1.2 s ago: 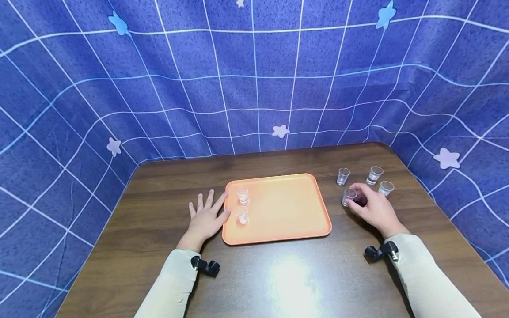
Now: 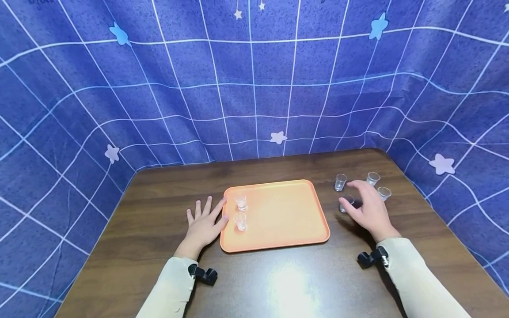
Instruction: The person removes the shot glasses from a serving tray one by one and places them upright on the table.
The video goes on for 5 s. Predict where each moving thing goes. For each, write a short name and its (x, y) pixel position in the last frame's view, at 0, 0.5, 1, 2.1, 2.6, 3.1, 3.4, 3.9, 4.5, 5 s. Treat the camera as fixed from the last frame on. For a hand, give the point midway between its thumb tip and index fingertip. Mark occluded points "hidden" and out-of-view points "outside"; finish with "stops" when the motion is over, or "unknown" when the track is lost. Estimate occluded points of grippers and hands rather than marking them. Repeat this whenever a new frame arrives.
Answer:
clear shot glass: (241, 203) (241, 203) (241, 203) (242, 201) (253, 197) (270, 201) (283, 202) (310, 206) (337, 217) (361, 220)
right hand: (338, 193) (294, 183) (254, 189) (233, 200) (244, 199) (261, 203) (274, 204) (300, 206) (331, 214) (353, 217)

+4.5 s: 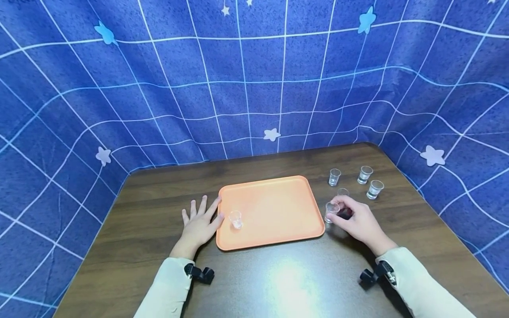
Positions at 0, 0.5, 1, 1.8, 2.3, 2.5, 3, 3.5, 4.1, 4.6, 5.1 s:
clear shot glass: (331, 212) (354, 214) (370, 213) (385, 212) stops
right hand: (325, 209) (347, 211) (363, 210) (380, 210) (382, 210) (384, 204) (361, 180) (305, 178) (245, 201) (231, 214) (229, 218)

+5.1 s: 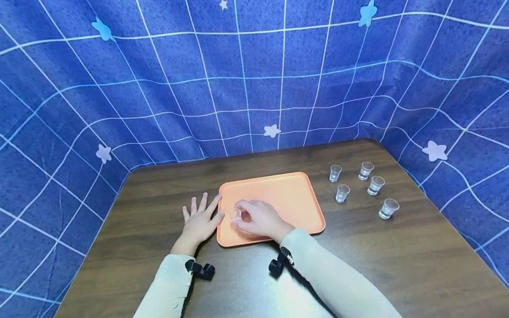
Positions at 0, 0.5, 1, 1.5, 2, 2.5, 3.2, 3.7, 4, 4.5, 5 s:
clear shot glass: (237, 216) (251, 212) (283, 208) (312, 210) (334, 213) (348, 213) (353, 212) stops
right hand: (229, 215) (245, 212) (274, 209) (305, 207) (329, 210) (344, 210) (350, 210) (348, 202) (341, 187) stops

